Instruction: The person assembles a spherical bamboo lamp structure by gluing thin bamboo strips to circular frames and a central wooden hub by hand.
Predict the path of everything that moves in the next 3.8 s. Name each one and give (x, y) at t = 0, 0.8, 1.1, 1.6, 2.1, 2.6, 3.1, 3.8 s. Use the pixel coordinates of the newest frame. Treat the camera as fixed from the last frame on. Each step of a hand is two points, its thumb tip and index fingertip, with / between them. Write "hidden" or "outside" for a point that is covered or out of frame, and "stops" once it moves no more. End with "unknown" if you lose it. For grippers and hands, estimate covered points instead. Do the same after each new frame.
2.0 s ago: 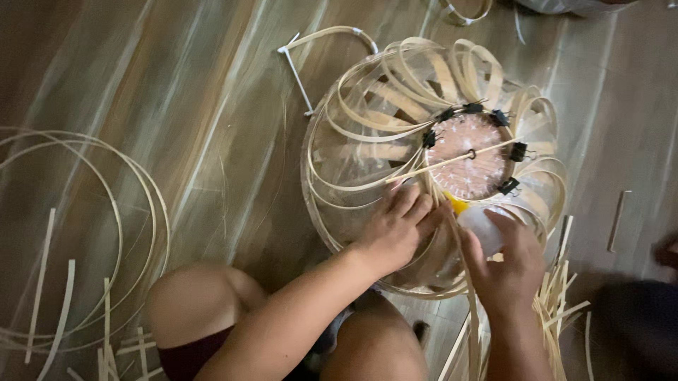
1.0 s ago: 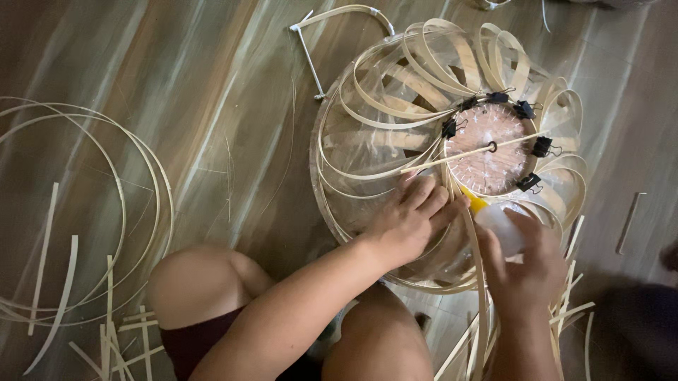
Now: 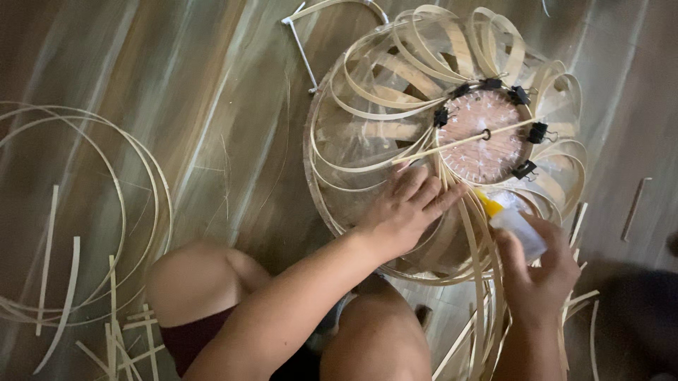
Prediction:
glue bottle with yellow nozzle: (514, 228) (473, 307) (468, 303) stops
black binder clip: (523, 169) (523, 169) (523, 169) (526, 166) (461, 175) (456, 172) (456, 171) (482, 158)
left hand: (428, 213)/(461, 185) (400, 209)/(446, 185) (401, 211)/(449, 185) (417, 205)/(459, 180) (440, 214)/(458, 196) (451, 209)/(480, 184) (448, 208)/(484, 181) (449, 212)/(477, 182)
right hand: (503, 232)/(526, 217) (462, 284)/(483, 274) (548, 322)/(549, 329) (512, 156)/(523, 178) (475, 188)/(482, 165) (480, 170)/(485, 168) (481, 164)/(485, 165) (485, 172)/(492, 151)

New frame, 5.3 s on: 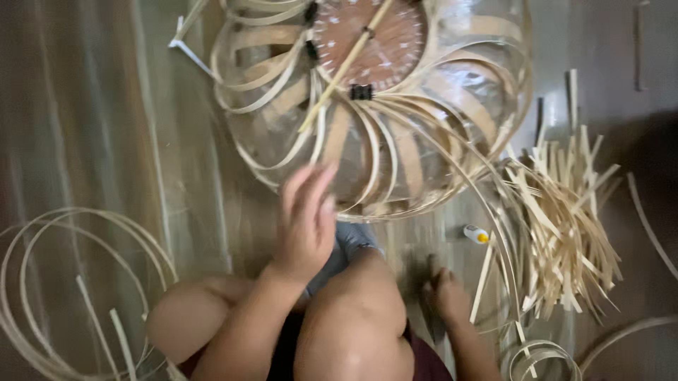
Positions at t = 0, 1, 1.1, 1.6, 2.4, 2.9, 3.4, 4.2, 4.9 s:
knife with dark handle: (434, 291) (385, 253) (383, 252) (343, 253) (237, 258) (220, 237) (214, 229) (193, 347) (262, 292)
thin bamboo strip: (466, 180) (466, 180) (466, 180) (466, 180) (478, 155) (419, 155) (421, 147) (396, 158) (392, 166)
left hand: (327, 202)/(328, 169) (313, 211)/(315, 191) (312, 213)/(314, 192) (311, 216)/(306, 187) (319, 229)/(307, 209) (304, 187)/(311, 172) (296, 182)/(300, 167) (287, 311)/(290, 291) (331, 278)/(330, 266)
right hand: (420, 277)/(435, 268) (405, 260)/(420, 236) (403, 259)/(420, 236) (371, 247)/(383, 226) (494, 256)/(498, 233) (381, 255)/(379, 245) (373, 224)/(354, 212) (399, 234)/(394, 231) (484, 327)/(473, 276)

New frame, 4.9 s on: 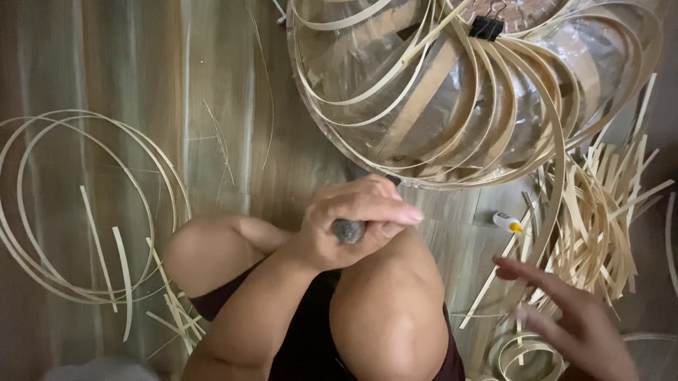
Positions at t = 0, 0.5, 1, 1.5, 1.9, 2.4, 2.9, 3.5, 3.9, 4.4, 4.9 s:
round bamboo lamp frame: (471, 66) (471, 66) (471, 66) (471, 66) (471, 66) (471, 66) (469, 33) (453, 26) (447, 36) stops
knife with dark handle: (349, 228) (420, 169) (376, 178) (383, 185) (492, 208) (591, 258) (457, 264) (458, 260) stops
thin bamboo strip: (558, 138) (555, 130) (539, 118) (538, 118) (544, 128) (544, 128) (544, 128) hidden hidden hidden hidden
thin bamboo strip: hidden hidden hidden hidden hidden hidden hidden hidden hidden (588, 199) (589, 241)
left hand: (401, 230)/(410, 217) (465, 170)/(480, 156) (415, 147)/(418, 130) (428, 173)/(438, 157) (490, 241)/(511, 179) (364, 192)/(372, 172) (371, 193)/(394, 168) (332, 158)/(328, 129) (278, 163)/(257, 106) (263, 176)/(229, 140) (346, 171)/(349, 155)
right hand: (510, 311)/(506, 261) (438, 233)/(444, 223) (425, 195)/(417, 184) (417, 194)/(409, 180) (439, 207)/(453, 178) (597, 265)/(607, 259) (442, 240)/(458, 242) (486, 167)/(464, 169) (568, 208)/(562, 203) (567, 209)/(568, 207) (606, 251)/(604, 240)

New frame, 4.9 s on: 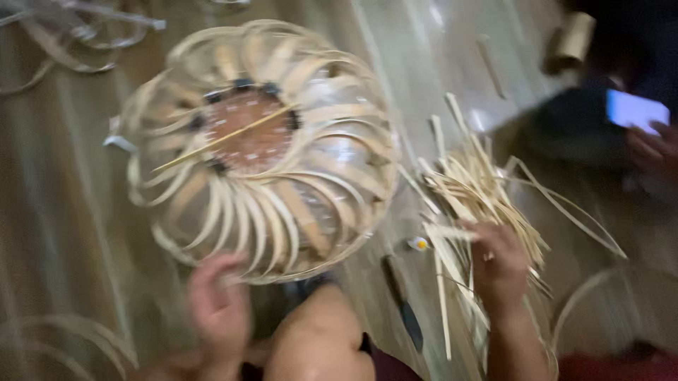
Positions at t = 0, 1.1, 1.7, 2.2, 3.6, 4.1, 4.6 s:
thin bamboo strip: (456, 233) (331, 210) (334, 207) (335, 206) (335, 190) (337, 192) (374, 258)
left hand: (235, 274)/(230, 261) (306, 217)/(290, 188) (314, 216)/(297, 185) (320, 216)/(300, 184) (336, 218)/(300, 174) (337, 217)/(301, 173) (329, 216)/(292, 175)
right hand: (470, 235)/(463, 227) (356, 206)/(338, 188) (357, 201)/(338, 186) (353, 198)/(338, 183) (342, 180)/(333, 169) (345, 177)/(329, 168) (335, 188)/(308, 172)

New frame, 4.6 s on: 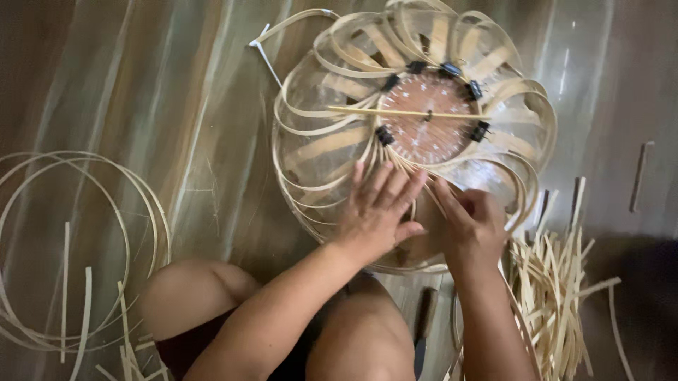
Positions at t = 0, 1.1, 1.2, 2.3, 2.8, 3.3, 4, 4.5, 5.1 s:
glue bottle with yellow nozzle: hidden (472, 299) (489, 300) (447, 195) (455, 201) (566, 228) (477, 306) (473, 301) (473, 301)
black binder clip: (479, 131) (479, 131) (479, 131) (479, 131) (479, 131) (479, 131) (479, 131) (479, 131) (460, 140)
thin bamboo strip: (453, 296) (462, 264) (462, 259) (470, 287) (472, 290) (477, 253) (467, 276) (466, 269) (473, 258)
thin bamboo strip: (511, 296) (503, 276) (502, 270) hidden hidden (508, 255) (509, 285) (505, 273) (502, 263)
left hand: (422, 229)/(421, 175) (413, 223)/(416, 171) (416, 224)/(417, 171) (441, 212)/(436, 173) (442, 216)/(437, 173) (443, 223)/(437, 168) (413, 227)/(416, 171) (419, 224)/(418, 170) (434, 224)/(431, 172)
right hand: (448, 209)/(438, 181) (460, 277)/(479, 274) (476, 272)/(478, 276) (448, 205)/(467, 183) (456, 211)/(477, 189) (566, 244)/(569, 228) (493, 282)/(484, 273) (563, 193)/(567, 188) (469, 147)/(484, 137)

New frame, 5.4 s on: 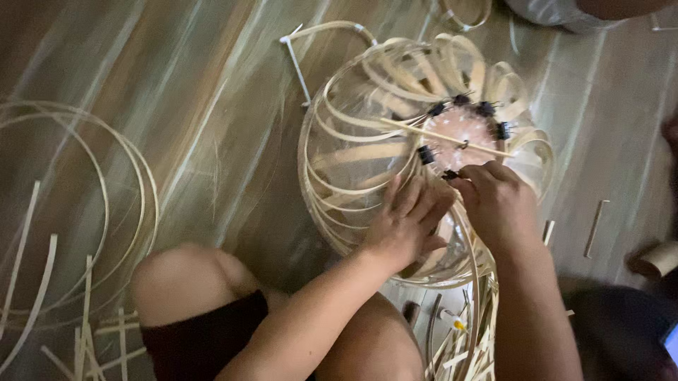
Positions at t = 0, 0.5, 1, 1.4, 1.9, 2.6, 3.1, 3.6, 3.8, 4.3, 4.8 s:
knife with dark handle: (410, 313) (410, 313) (410, 313) (410, 313) (410, 313) (410, 313) (410, 313) (402, 341) (438, 348) (455, 331) (454, 308)
black binder clip: (450, 176) (444, 178) (444, 180) (443, 178) (464, 169) stops
thin bamboo strip: (474, 270) (476, 267) (476, 268) (473, 269) (464, 278) (464, 278) (490, 259) (526, 242) stops
thin bamboo strip: (494, 280) (489, 264) (486, 260) (488, 260) (567, 247) stops
left hand: (444, 244)/(448, 194) (447, 244)/(454, 192) (449, 246)/(458, 194) (446, 243)/(451, 198) (443, 248)/(448, 199) (461, 223)/(465, 179) (336, 242)/(336, 228) (348, 240)/(344, 219) (365, 245)/(361, 221) (365, 239)/(367, 229) (368, 240)/(368, 223)
right hand: (456, 177)/(460, 172) (453, 179)/(457, 175) (456, 178)/(458, 170) (462, 186)/(468, 163) (450, 366)/(440, 352) (448, 295)/(461, 276) (438, 327)/(449, 322) (385, 329)/(402, 320) (409, 344)/(420, 328) (439, 353)/(456, 339) (434, 319)/(452, 302)

